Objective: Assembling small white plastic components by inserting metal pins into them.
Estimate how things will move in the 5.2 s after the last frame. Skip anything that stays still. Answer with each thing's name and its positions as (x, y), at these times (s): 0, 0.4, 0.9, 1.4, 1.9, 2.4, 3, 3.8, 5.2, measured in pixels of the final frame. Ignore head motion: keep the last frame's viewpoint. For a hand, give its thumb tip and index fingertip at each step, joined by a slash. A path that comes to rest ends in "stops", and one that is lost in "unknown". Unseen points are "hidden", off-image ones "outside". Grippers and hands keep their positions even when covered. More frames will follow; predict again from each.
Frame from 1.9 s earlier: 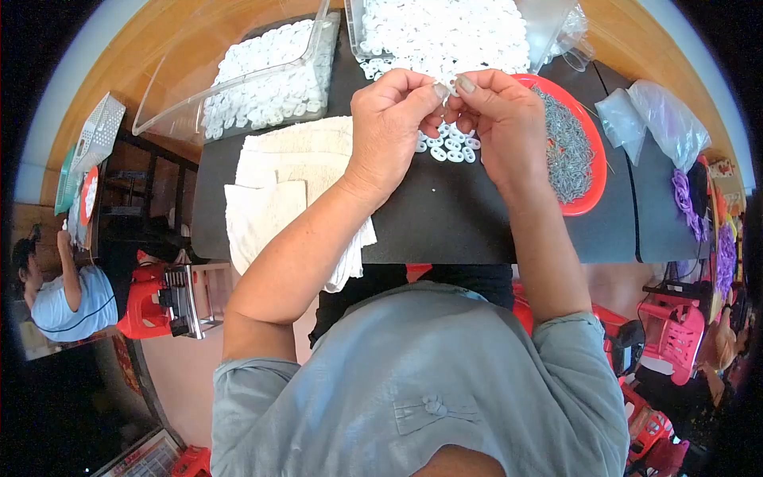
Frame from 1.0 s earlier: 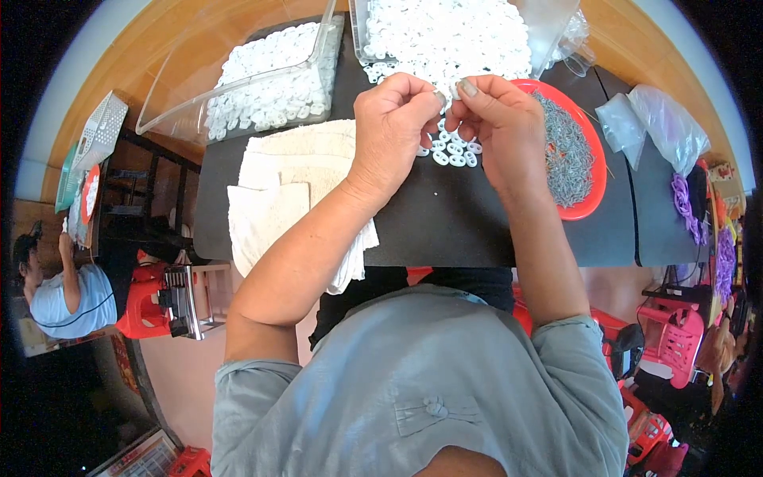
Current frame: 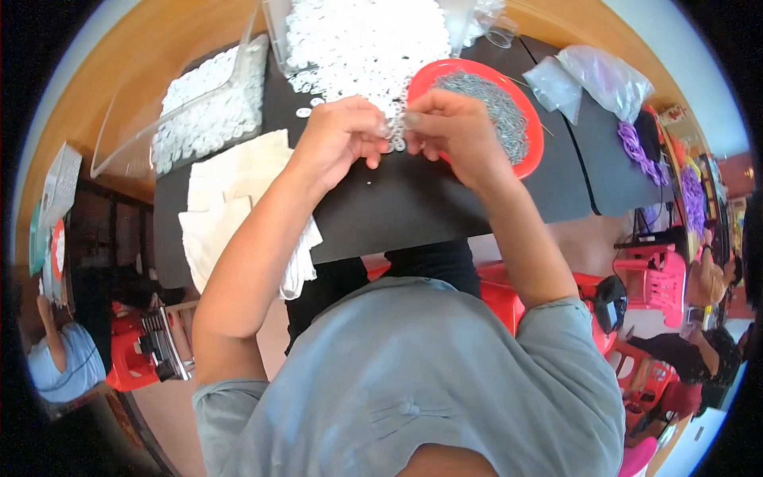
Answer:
white oval plastic piece: (399, 120) (390, 128) (387, 124) (378, 118) (379, 108) (329, 82) (389, 78) (441, 87) (442, 90)
white oval plastic piece: hidden (365, 144) (362, 141) (355, 140) (359, 137) (365, 127) (373, 115) (420, 114) (419, 115)
thin wooden pick: (547, 130) (547, 130) (541, 126) (493, 121) (416, 120) (303, 135) (423, 90) (454, 83) (453, 89)
left hand: (380, 123)/(381, 123) (388, 112)/(391, 121) (383, 118)/(393, 118) (374, 116)/(383, 115) (373, 107)/(381, 107) (320, 81)/(330, 85) (382, 76)/(387, 79) (436, 82)/(436, 88) (434, 85)/(439, 91)
right hand: (413, 114)/(408, 118) (395, 124)/(395, 120) (548, 121)/(550, 117) (538, 117)/(542, 114) (514, 106)/(509, 99) (322, 143)/(315, 135) (438, 90)/(436, 85) (471, 91)/(465, 84) (471, 93)/(464, 87)

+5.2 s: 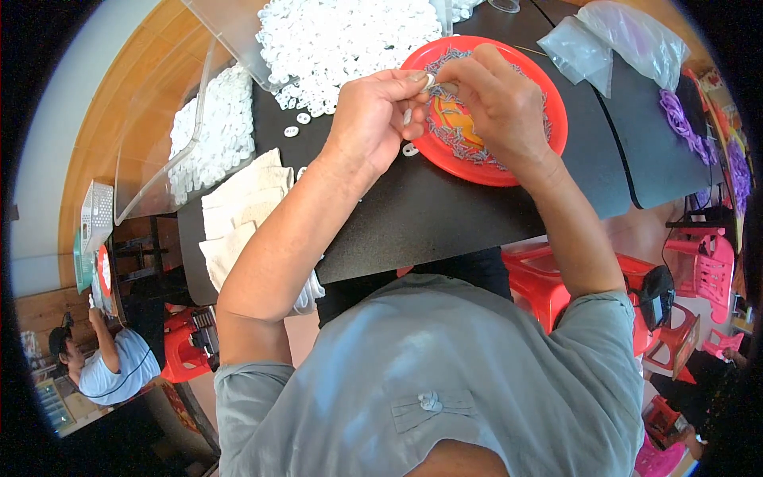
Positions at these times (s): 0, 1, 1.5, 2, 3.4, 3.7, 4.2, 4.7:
white oval plastic piece: (429, 81) (424, 83) (449, 88) (385, 105) (369, 101) hidden hidden hidden
white oval plastic piece: (408, 116) (404, 119) (419, 120) hidden (345, 140) hidden hidden hidden
thin wooden pick: (436, 81) (503, 63) (574, 122) stops
left hand: (419, 78)/(427, 83) (419, 81)/(424, 83) (442, 95)/(451, 84) (383, 115)/(386, 85) (358, 100)/(365, 108) (354, 101)/(357, 115) (292, 77)/(338, 74) (286, 61)/(336, 71)
right hand: (464, 79)/(451, 75) (516, 66)/(507, 59) (565, 75)/(562, 59) (386, 108)/(381, 104) (377, 93)/(378, 92) (370, 99)/(368, 94) (332, 114)/(319, 110) (362, 75)/(368, 68)

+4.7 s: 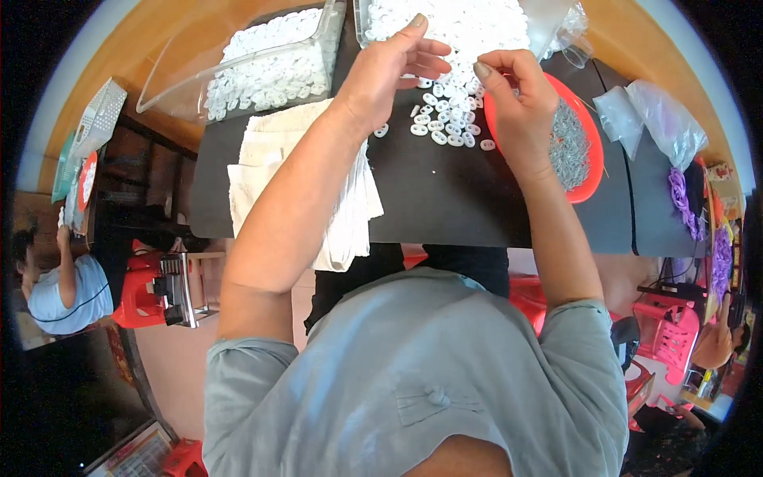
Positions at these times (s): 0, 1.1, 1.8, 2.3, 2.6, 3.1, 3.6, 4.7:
left hand: (420, 23)/(446, 54) (413, 106)/(408, 101) (450, 70)/(454, 64) (465, 91)/(463, 82) (464, 91)/(454, 81) (474, 100)/(443, 89) (460, 86)/(454, 94) (441, 69)/(445, 70)
right hand: (481, 68)/(487, 65) (475, 75)/(480, 70) (474, 71)/(467, 75) (483, 71)/(477, 71) (481, 71)/(474, 71) (482, 72)/(480, 68) (460, 78)/(458, 74) (462, 74)/(463, 74)

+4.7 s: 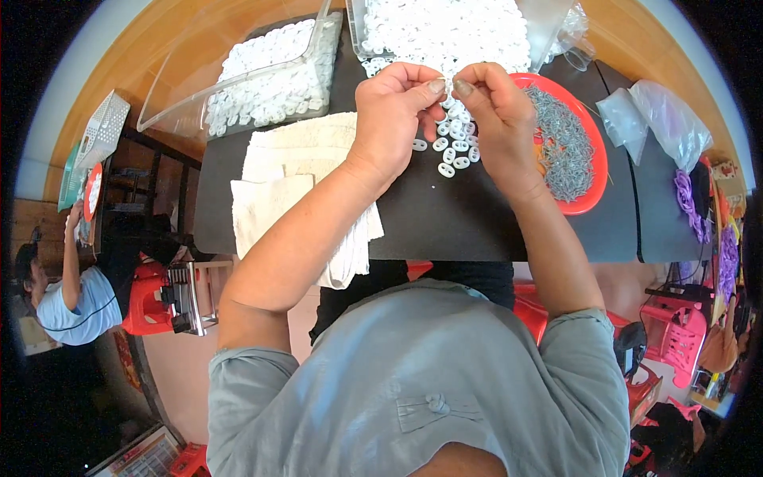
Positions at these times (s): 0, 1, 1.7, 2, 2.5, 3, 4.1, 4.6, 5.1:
left hand: (439, 81)/(442, 81) (437, 84)/(441, 85) (437, 89)/(439, 92) (435, 87)/(439, 90) (435, 87)/(439, 87) (438, 94)/(439, 95) (443, 91)/(442, 100) (444, 95)/(439, 106) (437, 93)/(434, 106)

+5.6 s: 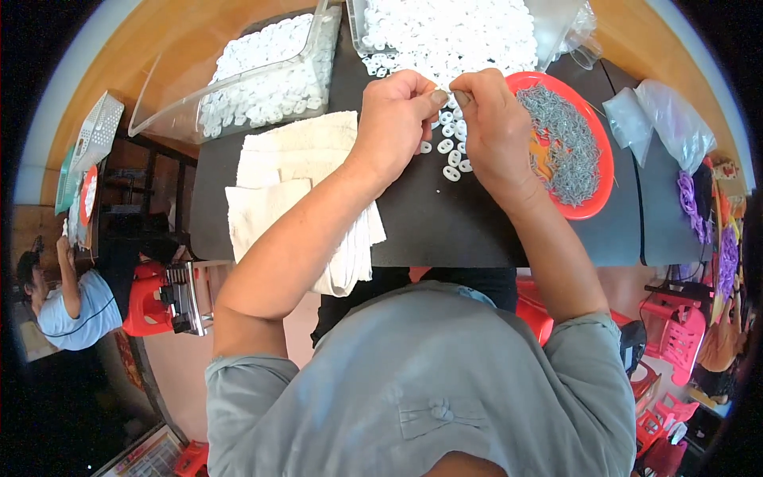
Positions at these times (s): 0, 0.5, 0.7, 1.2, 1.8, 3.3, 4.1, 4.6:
white oval plastic piece: (451, 97) (447, 99) (461, 90) (494, 71) (499, 66) (470, 81) (458, 85) (456, 86)
left hand: (444, 92)/(440, 105) (444, 94)/(440, 108) (446, 89)/(444, 102) (438, 52)/(436, 61) (341, 112)/(339, 115) (424, 88)/(422, 94) (435, 95)/(433, 100) (437, 95)/(435, 102)
right hand: (460, 93)/(462, 85) (458, 96)/(457, 91) (456, 94)/(459, 84) (504, 69)/(493, 54) (510, 70)/(494, 55) (480, 80)/(467, 67) (466, 86)/(458, 71) (465, 86)/(458, 71)

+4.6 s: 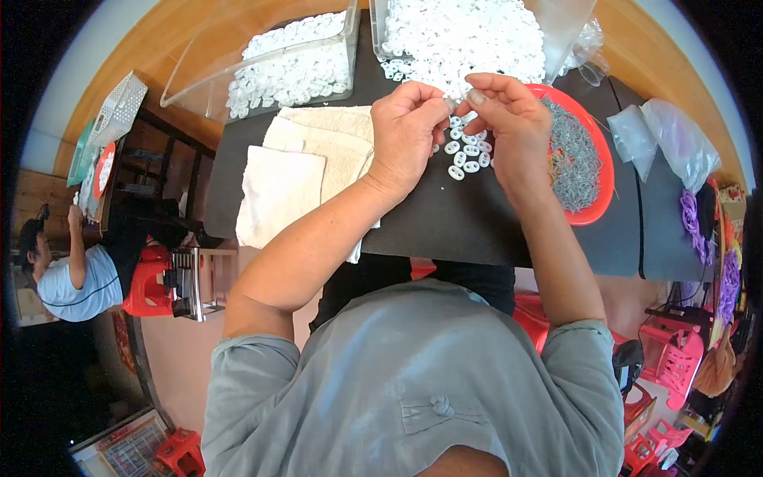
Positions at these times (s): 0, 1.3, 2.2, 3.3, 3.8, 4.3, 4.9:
white oval plastic piece: (466, 93) (468, 108) (458, 121) (455, 119) (463, 102) (452, 106) (458, 109)
left hand: (448, 100)/(446, 106) (469, 123)/(468, 96) (474, 133)/(467, 115) (467, 136)/(454, 113) (461, 108)/(458, 115) (449, 113)/(452, 121) (446, 116)/(446, 123)
right hand: (474, 94)/(468, 80) (481, 96)/(469, 107) (472, 113)/(466, 130) (466, 109)/(461, 122) (478, 97)/(468, 100) (459, 105)/(456, 103) (462, 111)/(460, 106)

